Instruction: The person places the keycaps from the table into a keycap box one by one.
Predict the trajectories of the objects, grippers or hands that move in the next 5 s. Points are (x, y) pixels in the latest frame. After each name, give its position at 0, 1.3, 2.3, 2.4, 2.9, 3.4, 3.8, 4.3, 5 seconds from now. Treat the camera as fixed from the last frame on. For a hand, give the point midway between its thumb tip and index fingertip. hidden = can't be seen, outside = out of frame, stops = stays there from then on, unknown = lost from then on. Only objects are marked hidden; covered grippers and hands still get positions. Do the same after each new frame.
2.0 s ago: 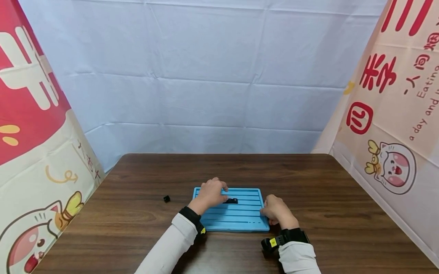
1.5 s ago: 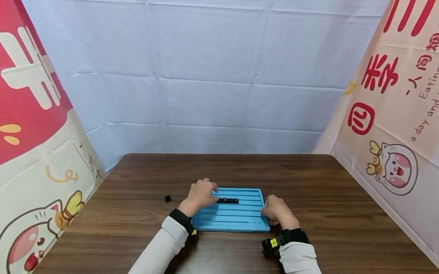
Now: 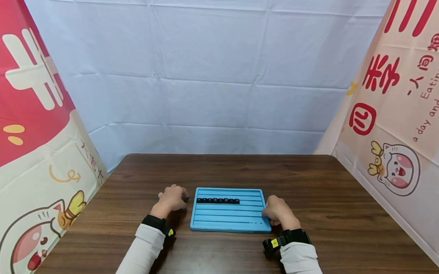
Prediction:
left hand: (192, 201) (174, 200) (171, 195) (172, 194) (177, 195) (182, 190) (185, 190) (188, 190) (190, 191)

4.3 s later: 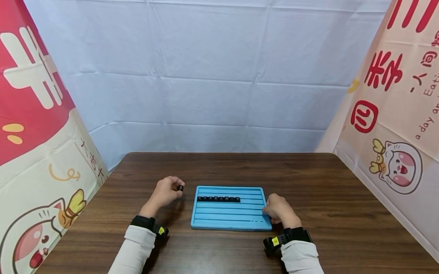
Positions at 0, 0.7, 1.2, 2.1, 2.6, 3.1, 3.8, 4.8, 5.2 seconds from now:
black keycap: (180, 188) (183, 188) (185, 190) (201, 192) (207, 194) (216, 192) (227, 191) (236, 195) (239, 196)
left hand: (188, 189) (190, 189) (192, 191) (207, 193) (214, 195) (223, 194) (233, 193) (242, 197) (245, 198)

